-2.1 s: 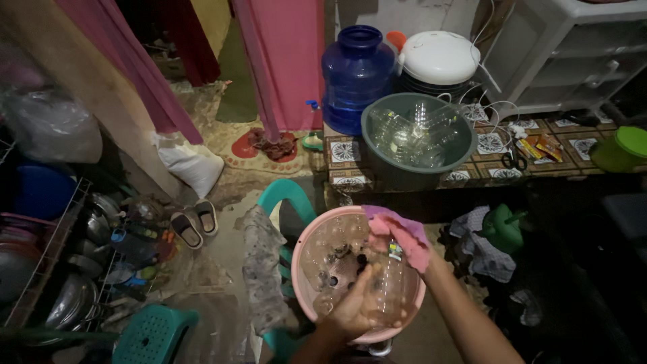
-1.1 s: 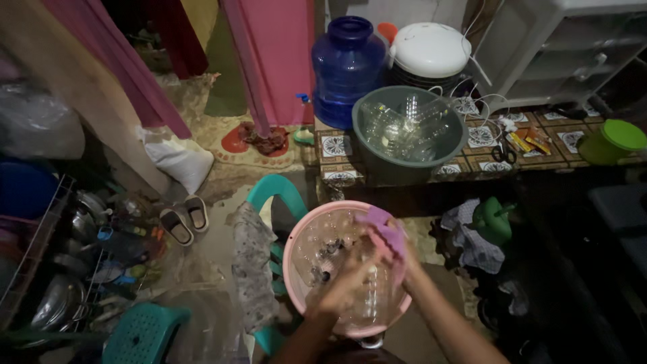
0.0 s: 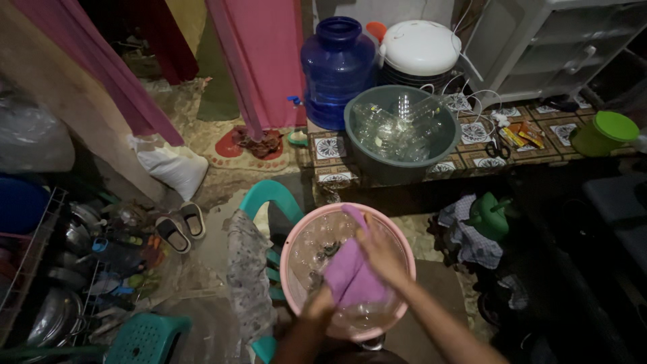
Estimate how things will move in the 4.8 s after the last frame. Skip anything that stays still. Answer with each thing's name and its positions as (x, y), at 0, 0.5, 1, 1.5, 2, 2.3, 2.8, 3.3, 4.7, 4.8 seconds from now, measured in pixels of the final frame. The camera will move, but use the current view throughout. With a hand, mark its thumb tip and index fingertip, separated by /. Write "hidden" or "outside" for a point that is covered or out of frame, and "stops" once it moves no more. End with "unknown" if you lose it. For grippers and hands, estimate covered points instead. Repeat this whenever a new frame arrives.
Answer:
purple and pink cloth: (352, 269) (378, 247) (334, 285) (351, 284) (367, 261) (368, 287) (417, 196) (430, 157) (416, 254) (412, 265)
clear plastic bottle: (359, 285) (362, 288) (346, 289) (350, 295) (374, 277) (358, 273) (399, 169) (413, 144) (405, 145) (405, 145)
clear plastic bottle: hidden hidden hidden hidden hidden hidden hidden (324, 279) (377, 283) (386, 276)
left hand: (353, 249)/(369, 251) (377, 252)/(376, 243) (343, 248)/(362, 244) (329, 227)/(361, 242) (345, 254)/(374, 257) (333, 247)/(357, 243) (348, 226)/(355, 223) (331, 250)/(331, 247) (364, 272)/(367, 263) (372, 273)/(369, 259)
right hand: (361, 232)/(368, 215) (383, 212)/(374, 223) (337, 278)/(338, 246) (351, 295)/(351, 264) (367, 233)/(357, 227) (365, 281)/(376, 240) (422, 185)/(437, 167) (430, 146)/(434, 143) (418, 235)/(406, 231) (402, 240)/(388, 233)

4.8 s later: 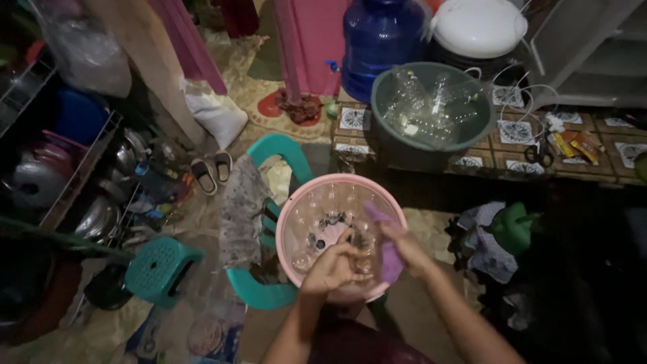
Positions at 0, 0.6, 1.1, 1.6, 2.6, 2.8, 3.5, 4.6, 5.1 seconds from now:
purple and pink cloth: (388, 248) (350, 231) (351, 230) (363, 208) (322, 216) (350, 212) (306, 219) (290, 217) (308, 218)
clear plastic bottle: (362, 253) (340, 253) (336, 243) (337, 237) (325, 242) (336, 242) (312, 244) (307, 227) (305, 235)
left hand: (350, 246)/(352, 234) (337, 229)/(331, 220) (326, 226)/(322, 212) (312, 249)/(324, 224) (311, 206)/(338, 229) (316, 212)/(348, 240) (310, 201)/(331, 215) (309, 191)/(325, 200) (288, 198)/(304, 203)
right hand: (383, 221)/(375, 212) (341, 233)/(348, 208) (342, 213)/(353, 199) (352, 190)/(343, 190) (310, 212)/(316, 194) (337, 191)/(330, 183) (294, 233)/(301, 208) (278, 236)/(284, 205) (301, 190)/(300, 179)

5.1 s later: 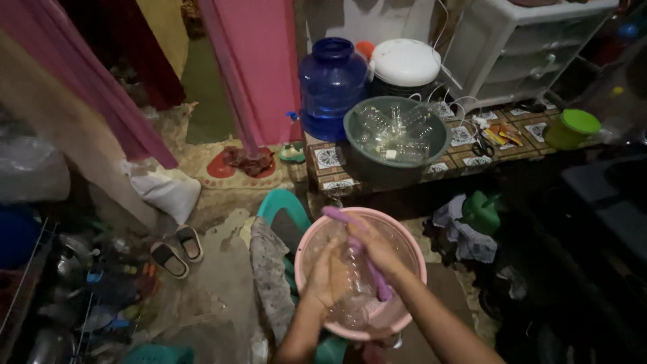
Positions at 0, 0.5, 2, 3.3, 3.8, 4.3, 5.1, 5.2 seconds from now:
purple and pink cloth: (366, 253) (380, 224) (438, 191) (360, 259) (375, 240) (360, 247) (369, 249) (369, 252)
clear plastic bottle: (354, 273) (362, 236) (406, 123) stops
clear plastic bottle: hidden hidden (344, 310) (346, 267) (358, 265) (351, 272) (350, 285) (348, 286)
left hand: (333, 241)/(348, 241) (352, 207)/(376, 214) (365, 318)/(360, 312) (353, 272)/(339, 251) (355, 271)/(339, 251) (371, 270)/(335, 236) (342, 247)/(352, 250) (353, 250)/(342, 241)
right hand: (353, 228)/(342, 219) (362, 248)/(378, 210) (438, 180)/(445, 168) (346, 227)/(343, 228) (356, 219)/(347, 218) (342, 216)/(336, 215) (347, 226)/(342, 223) (350, 225)/(346, 224)

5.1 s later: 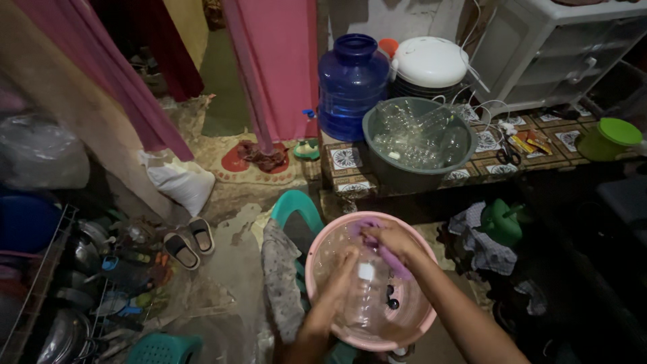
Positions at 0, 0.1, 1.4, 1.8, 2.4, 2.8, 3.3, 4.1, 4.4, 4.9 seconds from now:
purple and pink cloth: (384, 253) (384, 255) (362, 263) (386, 256) (479, 140) (459, 136) (456, 134) (396, 243) (378, 230) (403, 242)
clear plastic bottle: (364, 288) (362, 289) (352, 256) (368, 242) (463, 125) (438, 123) (429, 124) stops
clear plastic bottle: hidden hidden hidden hidden hidden hidden (347, 293) (377, 250) (373, 255) (385, 265)
left hand: (358, 249)/(367, 252) (368, 253)/(357, 243) (330, 230)/(346, 230) (344, 215)/(365, 216) (381, 190)/(391, 189) (368, 226)/(370, 224) (355, 292)/(345, 284) (379, 257)/(375, 246) (375, 267)/(365, 250) (396, 299)/(387, 256)
right hand: (362, 228)/(358, 224) (365, 228)/(361, 226) (363, 269)/(360, 241) (384, 225)/(370, 231) (464, 133)/(473, 114) (448, 127)/(455, 111) (451, 139)/(458, 124) (388, 235)/(385, 221) (375, 228)/(372, 219) (385, 219)/(384, 217)

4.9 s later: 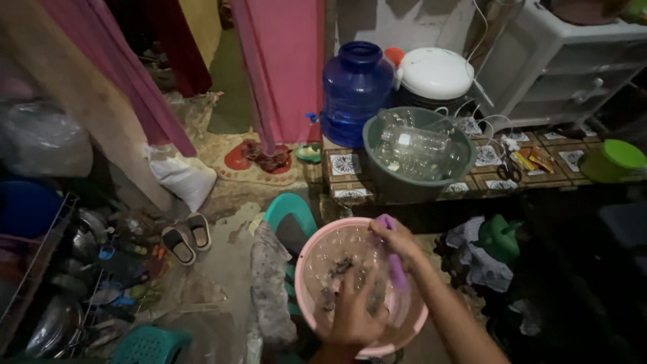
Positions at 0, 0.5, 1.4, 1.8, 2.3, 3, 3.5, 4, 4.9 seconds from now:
purple and pink cloth: (393, 253) (401, 233) (366, 266) (401, 239) (368, 242) (354, 264) (380, 267) (363, 262) (489, 167)
clear plastic bottle: (374, 275) (380, 276) (363, 255) (385, 277) (365, 261) (361, 266) (354, 265) (360, 265) (453, 143)
left hand: (382, 310)/(375, 266) (393, 289)/(376, 250) (355, 230)/(362, 232) (373, 235)/(397, 238) (353, 231)/(361, 236) (341, 235)/(366, 240) (334, 230)/(355, 231) (340, 231)/(357, 233) (399, 213)/(404, 212)
right hand: (376, 230)/(376, 227) (386, 225)/(382, 220) (368, 289)/(362, 263) (378, 218)/(369, 219) (375, 241)/(365, 238) (367, 259)/(360, 245) (379, 288)/(371, 262) (380, 263)/(373, 242) (478, 153)/(501, 137)

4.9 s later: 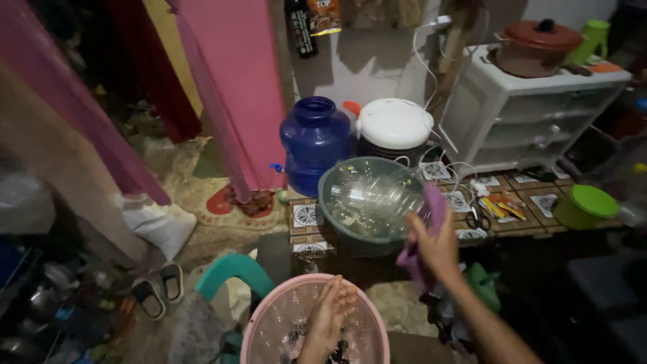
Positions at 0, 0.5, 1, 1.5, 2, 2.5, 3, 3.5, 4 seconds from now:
purple and pink cloth: (425, 233) (399, 160) (402, 165) (378, 310) outside outside (306, 329) (294, 347) (327, 316)
clear plastic bottle: (392, 204) (368, 184) (368, 185) (360, 200) stops
clear plastic bottle: hidden hidden hidden hidden outside outside (296, 360) outside outside
left hand: (335, 282)/(344, 279) (326, 296)/(326, 289) (309, 319)/(310, 314) (283, 361)/(279, 357) outside outside (304, 341)/(307, 325) (290, 344)/(291, 324) outside/(318, 360)
right hand: (411, 218)/(437, 200) (386, 170)/(403, 154) (392, 169)/(401, 156) (365, 291)/(369, 269) (338, 359)/(345, 345) (342, 344)/(344, 341) (308, 327)/(313, 315) outside/(292, 340) (316, 310)/(309, 298)

